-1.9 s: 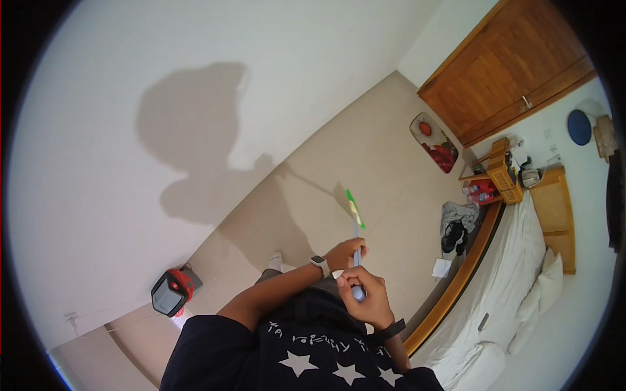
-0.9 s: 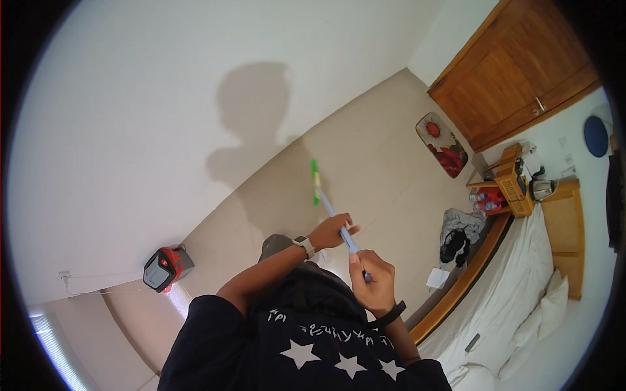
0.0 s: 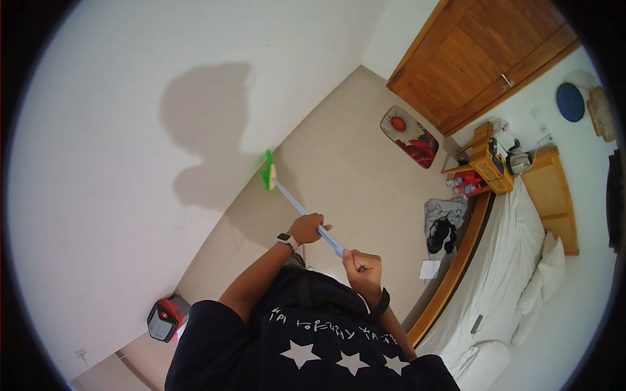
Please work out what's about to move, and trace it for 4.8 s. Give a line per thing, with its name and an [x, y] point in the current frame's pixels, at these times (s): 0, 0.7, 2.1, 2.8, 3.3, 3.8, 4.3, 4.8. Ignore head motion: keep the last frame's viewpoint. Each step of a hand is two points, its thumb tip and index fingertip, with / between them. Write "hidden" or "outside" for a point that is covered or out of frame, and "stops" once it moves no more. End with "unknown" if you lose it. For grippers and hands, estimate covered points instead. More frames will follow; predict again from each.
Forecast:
green broom with light blue handle: [296, 204] [313, 209] [387, 163] [408, 157] [363, 132] [361, 113] [399, 123] [434, 136]
left hand: [328, 226]/[319, 226] [336, 233]/[336, 229] [396, 186]/[388, 187] [399, 187]/[399, 185] [369, 162]/[370, 159] [382, 161]/[375, 156] [409, 151]/[404, 148] [427, 146]/[426, 144]
right hand: [344, 253]/[359, 270] [332, 227]/[347, 238] [428, 183]/[439, 194] [427, 154]/[430, 164] [397, 143]/[396, 148] [392, 143]/[392, 149] [450, 128]/[452, 137] [440, 137]/[437, 138]

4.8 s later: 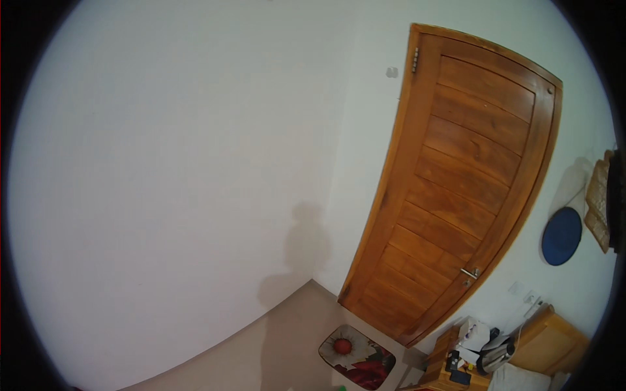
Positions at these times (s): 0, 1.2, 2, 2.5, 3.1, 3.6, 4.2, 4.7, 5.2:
green broom with light blue handle: [341, 388] [342, 384] [305, 366] [289, 342] [311, 320] [357, 295] [346, 290] [313, 298] [298, 303]
left hand: outside/[343, 389] outside [330, 389]/[328, 381] [303, 374]/[297, 360] [348, 337]/[342, 326] [368, 320]/[369, 308] [355, 311]/[350, 309] [331, 316]/[323, 318] [320, 316]/[315, 317]
right hand: outside outside [343, 370]/[340, 384] [316, 355]/[310, 361] [347, 333]/[343, 334] [372, 301]/[372, 299] [350, 307]/[350, 303] [322, 311]/[322, 307] [315, 301]/[318, 297]

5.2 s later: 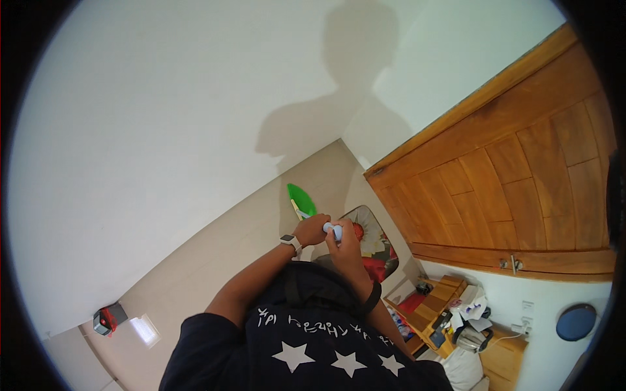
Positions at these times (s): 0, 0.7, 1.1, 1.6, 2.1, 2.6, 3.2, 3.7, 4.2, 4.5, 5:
green broom with light blue handle: [305, 214] [327, 205] [307, 206] [326, 205] [318, 197] [311, 193] [297, 197] [281, 210] [260, 233] [243, 240] [200, 260]
left hand: [331, 229]/[326, 226] [347, 233]/[344, 226] [330, 223]/[320, 222] [354, 228]/[350, 223] [351, 223]/[349, 218] [353, 215]/[348, 213] [345, 210]/[338, 209] [328, 219]/[322, 217] [306, 241]/[299, 240] [289, 247]/[283, 247] [244, 265]/[238, 265]
right hand: [329, 230]/[334, 223] [342, 240]/[345, 233] [322, 231]/[325, 224] [357, 227]/[358, 225] [354, 213]/[354, 215] [357, 191]/[360, 201] [341, 180]/[341, 192] [324, 190]/[325, 202] [293, 224]/[295, 236] [267, 234]/[271, 245] [216, 252]/[220, 263]

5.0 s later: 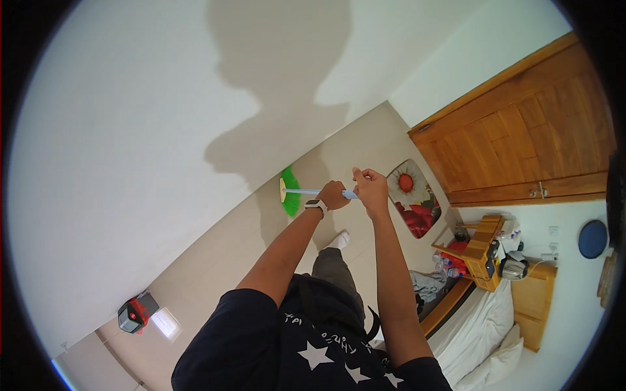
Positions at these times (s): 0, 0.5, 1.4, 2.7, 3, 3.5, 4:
green broom with light blue handle: [307, 192] [271, 213] [247, 289] [251, 227] [228, 251] [197, 309] [173, 337]
left hand: [350, 196]/[340, 198] [317, 206]/[309, 208] [309, 300]/[296, 297] [300, 235]/[295, 235] [276, 248]/[271, 249] [245, 310]/[239, 311] [227, 363]/[221, 360]
right hand: [353, 168]/[354, 181] [304, 181]/[310, 193] [299, 314]/[305, 320] [279, 226]/[279, 243] [257, 240]/[259, 256] [241, 313]/[240, 321] outside

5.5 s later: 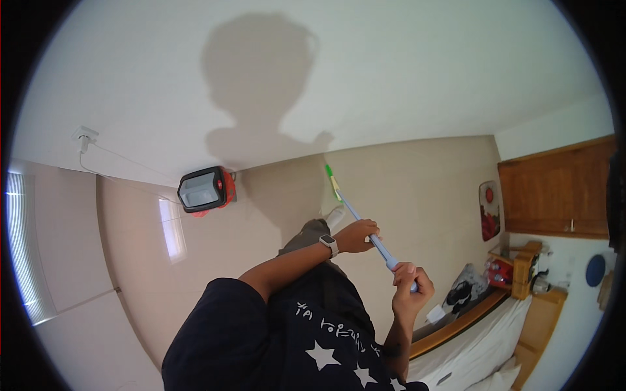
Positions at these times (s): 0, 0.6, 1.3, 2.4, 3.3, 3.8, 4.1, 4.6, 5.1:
green broom with light blue handle: [355, 216] [262, 228] [253, 186] [267, 182] [251, 193] [278, 177] [265, 191] [278, 204] [290, 196]
left hand: [380, 241]/[372, 241] [303, 249]/[297, 245] [285, 201]/[280, 201] [295, 201]/[290, 202] [293, 209]/[286, 208] [316, 198]/[308, 197] [309, 214]/[302, 210] [325, 219]/[316, 222] [327, 199]/[322, 202]
right hand: [408, 264]/[400, 278] [349, 264]/[339, 286] [254, 204]/[260, 213] [275, 205]/[282, 215] [304, 188]/[306, 205] [290, 194]/[300, 206] [306, 196]/[307, 213] [317, 165]/[309, 198] [329, 147]/[327, 173]

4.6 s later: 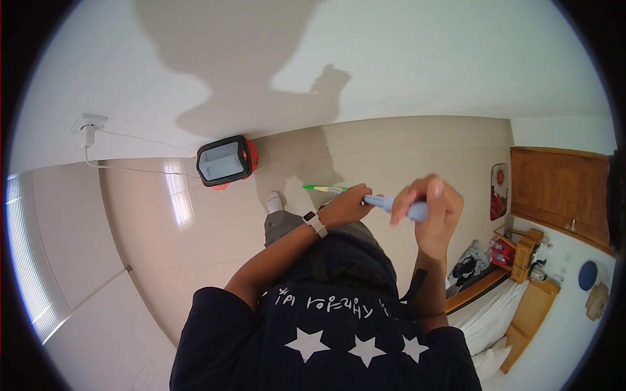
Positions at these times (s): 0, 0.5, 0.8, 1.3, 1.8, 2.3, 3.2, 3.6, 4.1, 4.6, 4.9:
green broom with light blue handle: [344, 193] [342, 177] [347, 173] [348, 164] [348, 151] [352, 147] [358, 151] [369, 170] [358, 195] [351, 187] [353, 190]
left hand: [377, 202]/[366, 204] [370, 177]/[364, 178] [370, 179]/[363, 182] [366, 174]/[360, 176] [364, 164]/[359, 165] [368, 160]/[362, 161] [378, 166]/[369, 168] [391, 193]/[378, 191] [377, 213]/[373, 211] [363, 199]/[357, 197] [362, 204]/[361, 203]
right hand: [431, 180]/[408, 205] [405, 140]/[400, 165] [395, 165]/[393, 187] [377, 178]/[381, 196] [376, 176]/[381, 191] [385, 178]/[389, 193] [392, 200]/[406, 205] [415, 228]/[430, 230] [398, 203]/[407, 214] [370, 215]/[376, 221] [369, 227]/[375, 234]

